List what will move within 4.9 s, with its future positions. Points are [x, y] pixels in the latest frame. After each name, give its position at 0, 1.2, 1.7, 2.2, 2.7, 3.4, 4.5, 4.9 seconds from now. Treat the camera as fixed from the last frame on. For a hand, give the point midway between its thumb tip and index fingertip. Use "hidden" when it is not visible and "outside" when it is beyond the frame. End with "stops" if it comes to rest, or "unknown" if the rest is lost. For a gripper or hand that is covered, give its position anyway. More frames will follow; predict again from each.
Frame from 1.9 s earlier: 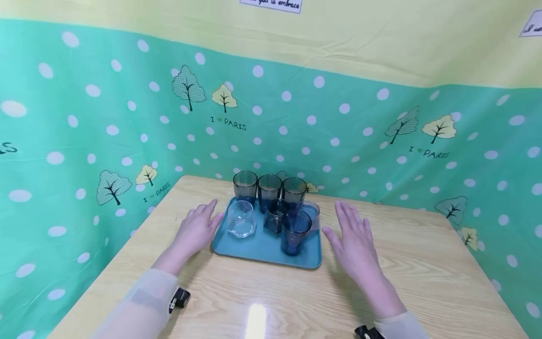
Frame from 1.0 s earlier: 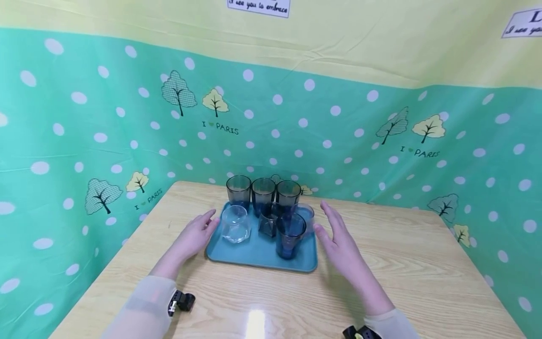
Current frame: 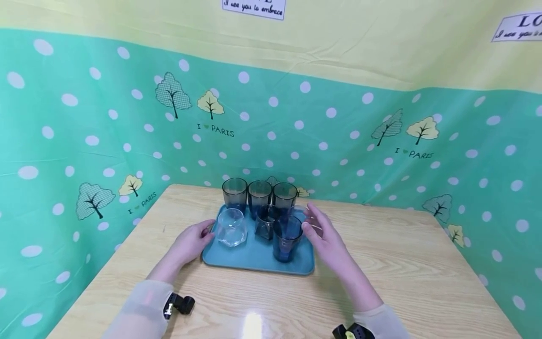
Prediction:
tall smoky blue glass: [286, 239] [287, 238] [287, 239] [295, 235] [312, 226] [335, 218] [350, 207] [346, 207]
right hand: [304, 214] [283, 227] [281, 230] [289, 225] [310, 215] [335, 205] [351, 194] [347, 194]

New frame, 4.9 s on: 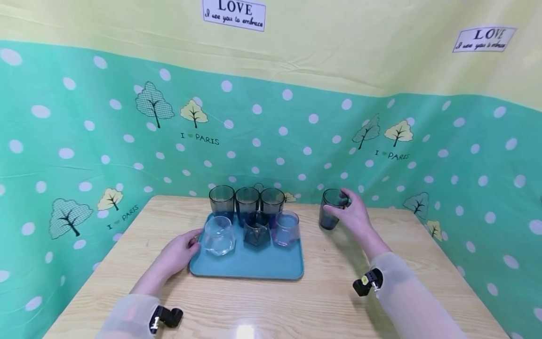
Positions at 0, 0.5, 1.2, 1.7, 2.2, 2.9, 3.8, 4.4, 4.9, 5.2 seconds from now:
right hand: [332, 197] [331, 198] [331, 200] [331, 199] [334, 193] [312, 187] [281, 201] [274, 196] [271, 196] [269, 196]

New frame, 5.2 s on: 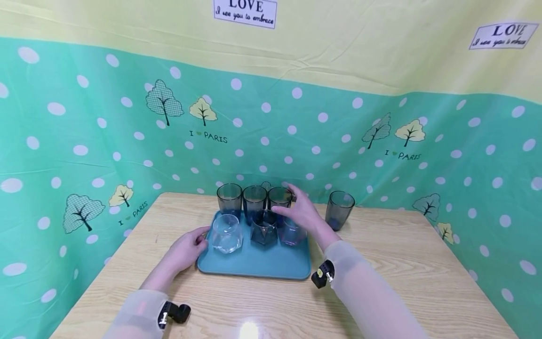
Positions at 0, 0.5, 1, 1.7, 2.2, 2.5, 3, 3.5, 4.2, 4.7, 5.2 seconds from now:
tall smoky blue glass: [279, 203] [280, 203] [280, 203] [280, 203] [283, 200] [287, 194] [298, 187] [315, 186] [341, 204] [358, 211] [369, 212]
right hand: [277, 195] [275, 195] [276, 195] [276, 195] [280, 190] [285, 183] [299, 175] [316, 174] [343, 190] [360, 199] [374, 198]

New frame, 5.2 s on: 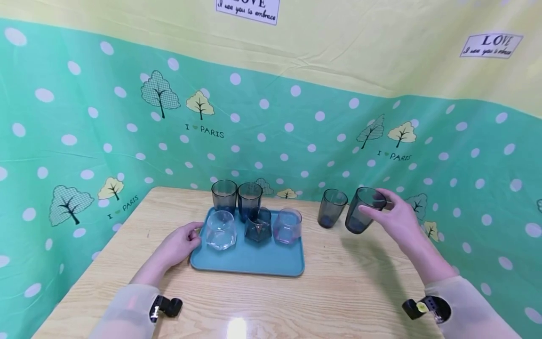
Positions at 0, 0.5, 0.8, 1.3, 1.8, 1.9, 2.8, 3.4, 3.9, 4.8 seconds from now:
right hand: [368, 196] [371, 198] [369, 198] [366, 201] [363, 201] [363, 202] [361, 202] [362, 201] [366, 198] [308, 179]

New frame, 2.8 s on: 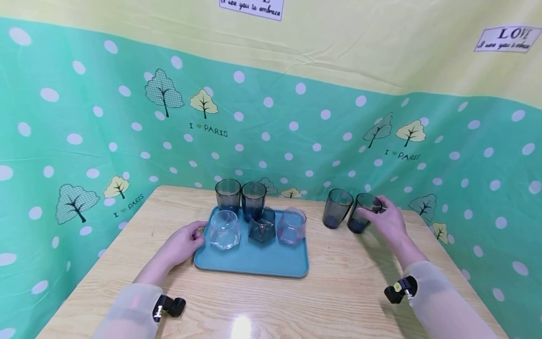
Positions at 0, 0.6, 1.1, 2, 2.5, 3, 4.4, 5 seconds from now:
right hand: [367, 203] [368, 201] [373, 198] [312, 179] [274, 186] [258, 188] [250, 193] [250, 194]

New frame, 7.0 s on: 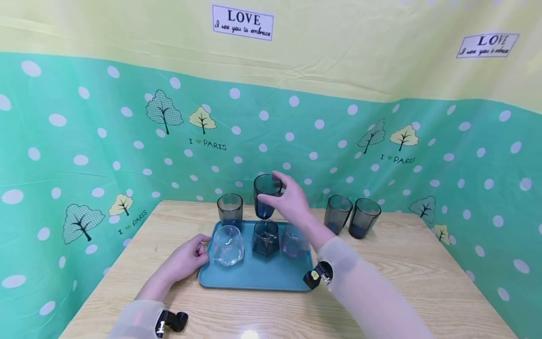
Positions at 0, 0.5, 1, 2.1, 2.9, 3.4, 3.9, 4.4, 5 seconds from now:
tall smoky blue glass: [267, 196] [293, 187] [326, 199] [383, 220] [396, 218] [398, 219] [393, 220] [388, 220] [387, 221]
right hand: [263, 183] [291, 172] [324, 184] [385, 204] [401, 203] [403, 204] [399, 207] [395, 207] [394, 208]

